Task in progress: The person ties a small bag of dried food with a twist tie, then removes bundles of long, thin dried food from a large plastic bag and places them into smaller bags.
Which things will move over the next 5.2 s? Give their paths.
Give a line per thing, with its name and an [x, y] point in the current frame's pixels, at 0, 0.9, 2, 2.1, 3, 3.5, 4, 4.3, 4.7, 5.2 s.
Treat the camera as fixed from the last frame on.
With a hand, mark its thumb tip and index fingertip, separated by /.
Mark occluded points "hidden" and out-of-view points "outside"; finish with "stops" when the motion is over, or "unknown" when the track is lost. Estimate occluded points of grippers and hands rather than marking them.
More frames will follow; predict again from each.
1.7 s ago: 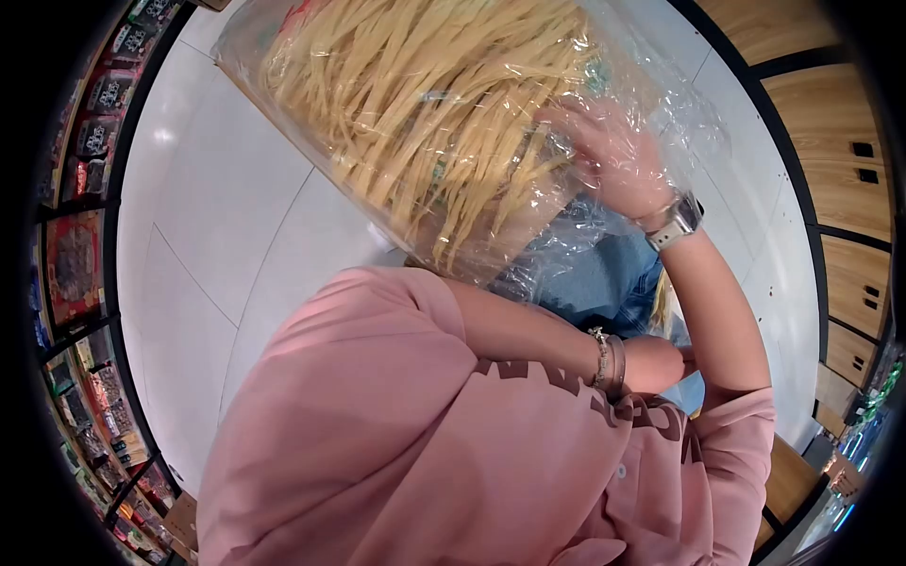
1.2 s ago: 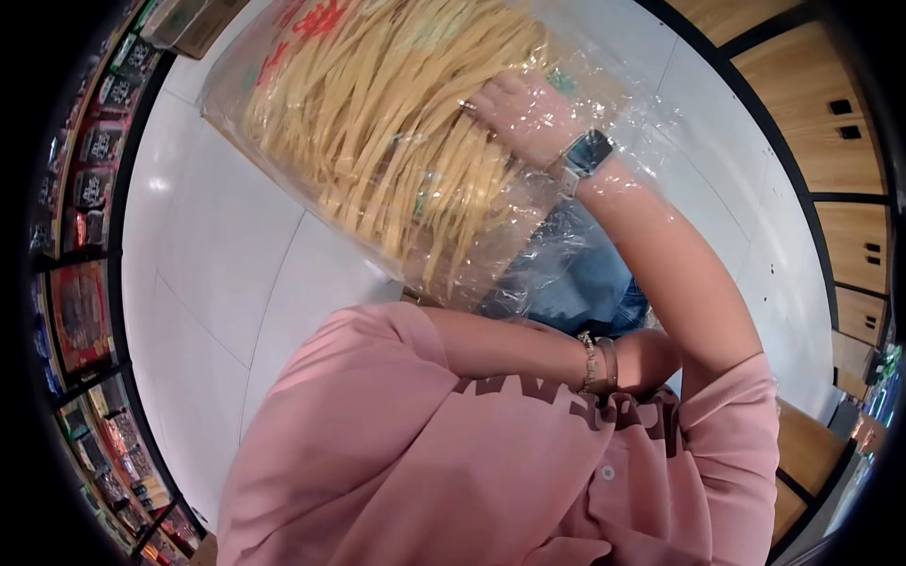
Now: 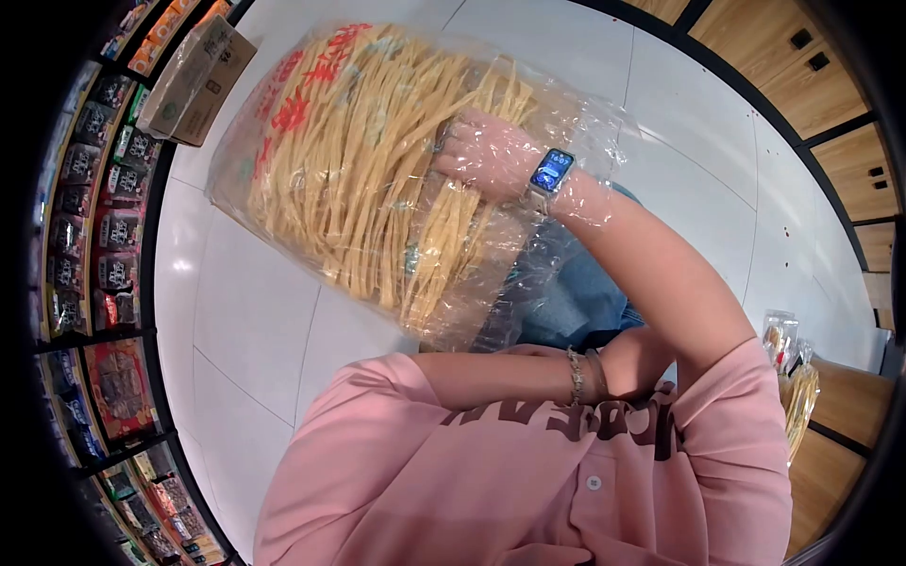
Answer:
small clear plastic bag: hidden [699, 287] [694, 335] [686, 350] [751, 278] [752, 263] [729, 220] [719, 215] [701, 245] hidden
bundle of dried tofu sticks: [460, 209] [521, 225] [666, 254] [708, 244] [872, 262] [824, 221] [749, 212] [717, 226] hidden hidden
left hand: [665, 370]/[680, 352] [675, 359]/[680, 346] [677, 331]/[697, 319] [687, 324]/[710, 318] [775, 248]/[793, 219] [816, 225]/[812, 207] [786, 157]/[782, 158] [772, 169]/[780, 140] [771, 267]/[784, 243] [708, 350]/[717, 343]
right hand: [468, 172]/[452, 165] [526, 224]/[528, 217] [672, 260]/[668, 250] [730, 261]/[721, 242] [885, 249]/[885, 244] [847, 196]/[851, 188] [867, 233]/[873, 217] [844, 230]/[843, 209] [818, 253]/[814, 216] [536, 179]/[515, 131]

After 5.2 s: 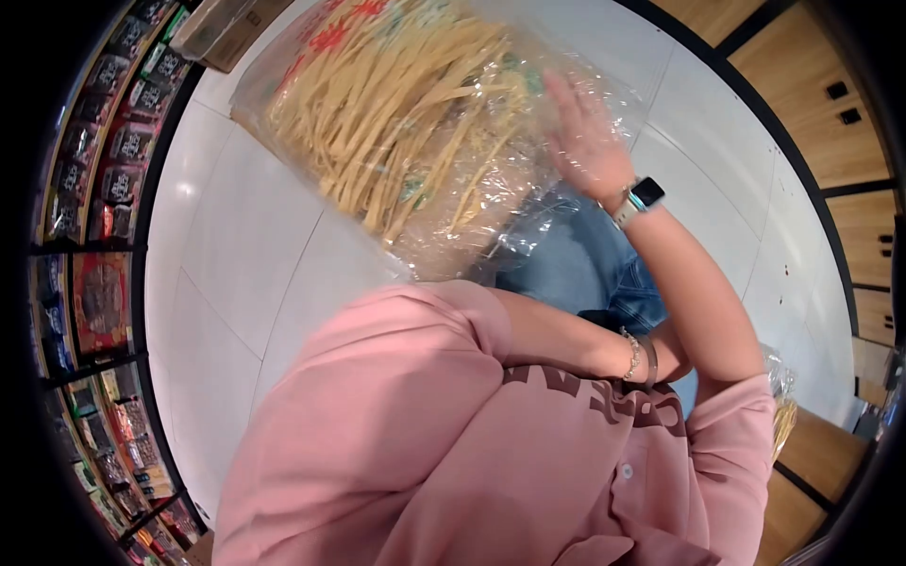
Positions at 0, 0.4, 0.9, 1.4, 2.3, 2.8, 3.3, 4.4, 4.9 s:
bundle of dried tofu sticks: hidden hidden hidden hidden hidden [427, 121] [484, 143] [555, 170] [545, 176]
left hand: [696, 347]/[705, 343] [681, 344]/[692, 342] [687, 341]/[698, 337] [680, 337]/[690, 333] [686, 325]/[696, 324] [690, 318]/[701, 314] [694, 299]/[705, 289] [678, 314]/[695, 263] [681, 297]/[696, 272]
right hand: [554, 132]/[542, 80] [429, 137]/[378, 111] [387, 139]/[359, 126] [391, 129]/[372, 119] [416, 184]/[346, 166] [417, 189]/[387, 177] [486, 216]/[455, 198] [541, 252]/[538, 232] [549, 244]/[528, 241]

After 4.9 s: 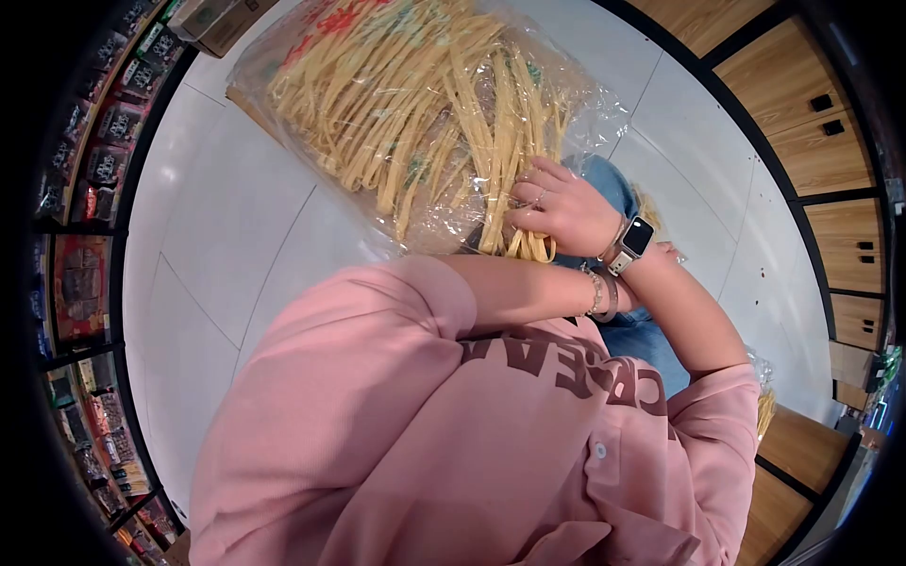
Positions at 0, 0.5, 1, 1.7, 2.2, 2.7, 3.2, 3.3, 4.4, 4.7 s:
small clear plastic bag: [650, 212] [649, 208] [652, 209] [654, 209] [661, 229] [700, 240] [704, 221] [706, 219] [696, 197] [697, 198]
bundle of dried tofu sticks: [538, 158] [563, 158] [562, 157] [589, 169] [732, 234] [866, 335] [856, 269] [853, 246] [839, 180] [735, 189]
left hand: [661, 284]/[675, 261] [647, 283]/[649, 275] [651, 287]/[662, 272] [642, 290]/[651, 285] [657, 273]/[687, 250] [725, 214]/[751, 196] [767, 215]/[778, 187] [765, 217]/[776, 201] [750, 168]/[757, 166] [749, 166]/[754, 163]
right hand: [540, 222]/[520, 219] [569, 224]/[558, 212] [560, 218]/[543, 208] [584, 207]/[580, 197] [771, 238]/[768, 219] unknown

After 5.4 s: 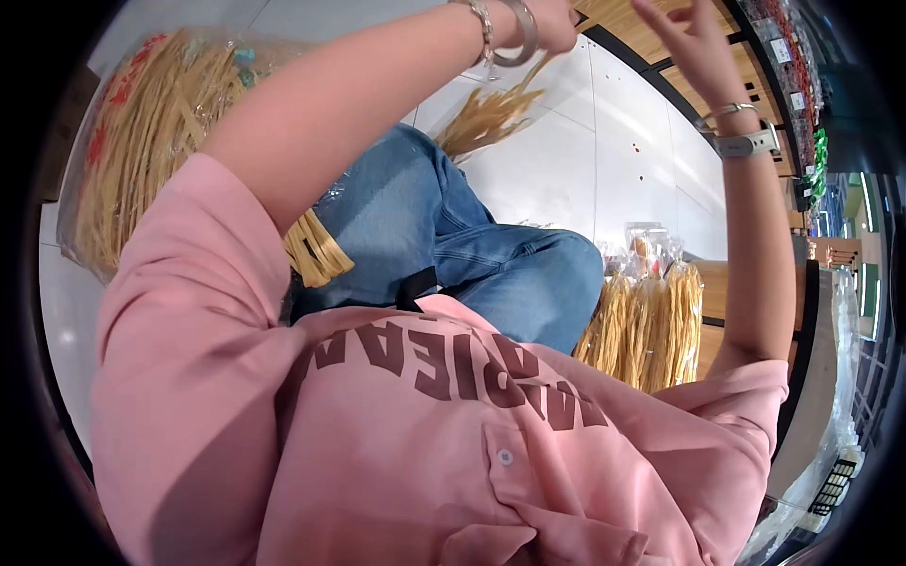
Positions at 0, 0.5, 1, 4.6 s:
left hand: [546, 49]/[562, 34] [552, 75]/[571, 54] [551, 65]/[562, 42] unknown
right hand: [633, 13]/outside [597, 49]/[586, 39] [752, 54]/[733, 50] unknown

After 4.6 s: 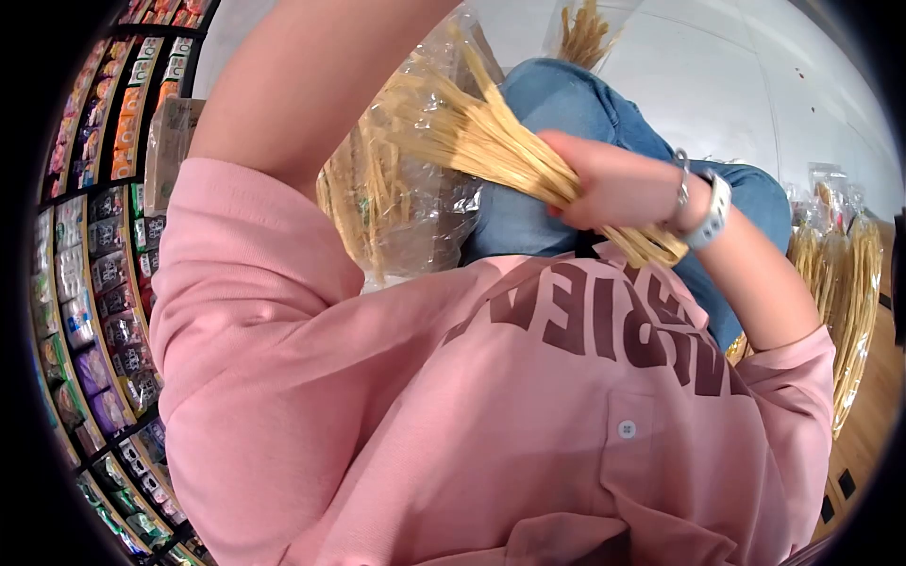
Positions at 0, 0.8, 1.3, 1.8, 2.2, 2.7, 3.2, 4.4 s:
small clear plastic bag: hidden [656, 35] [695, 62] [683, 49] [678, 43] [667, 35] [649, 36] [650, 40]
bundle of dried tofu sticks: hidden hidden hidden outside outside outside [687, 1] [657, 35]

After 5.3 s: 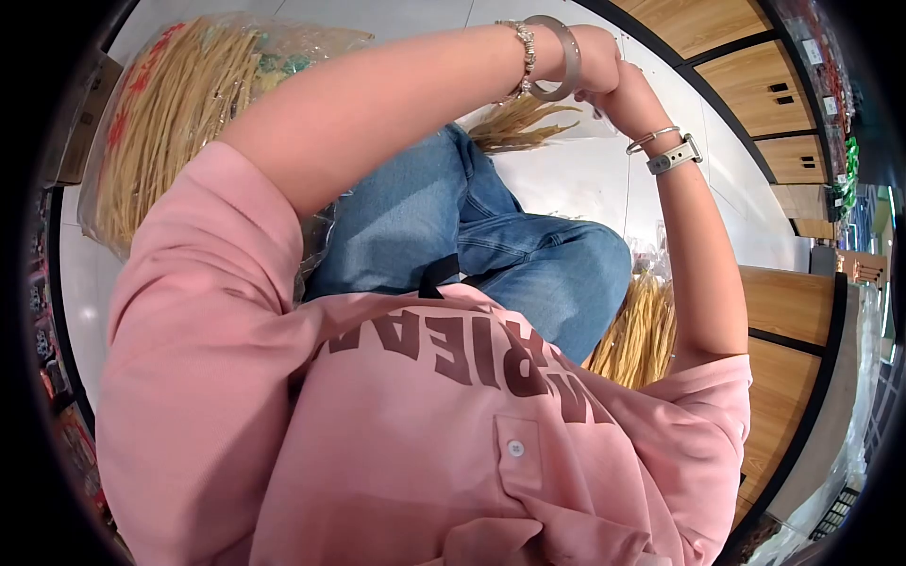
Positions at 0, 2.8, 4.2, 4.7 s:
small clear plastic bag: [527, 122] [551, 107] [452, 146] hidden
few dried tofu sticks: hidden hidden [241, 216] [238, 154]
left hand: [589, 82]/[608, 71] [580, 81]/[587, 79] [534, 246]/[540, 202] [545, 226]/[552, 200]
right hand: [574, 92]/[575, 87] [665, 135]/[668, 129] [246, 209]/[227, 206] [252, 144]/[223, 145]

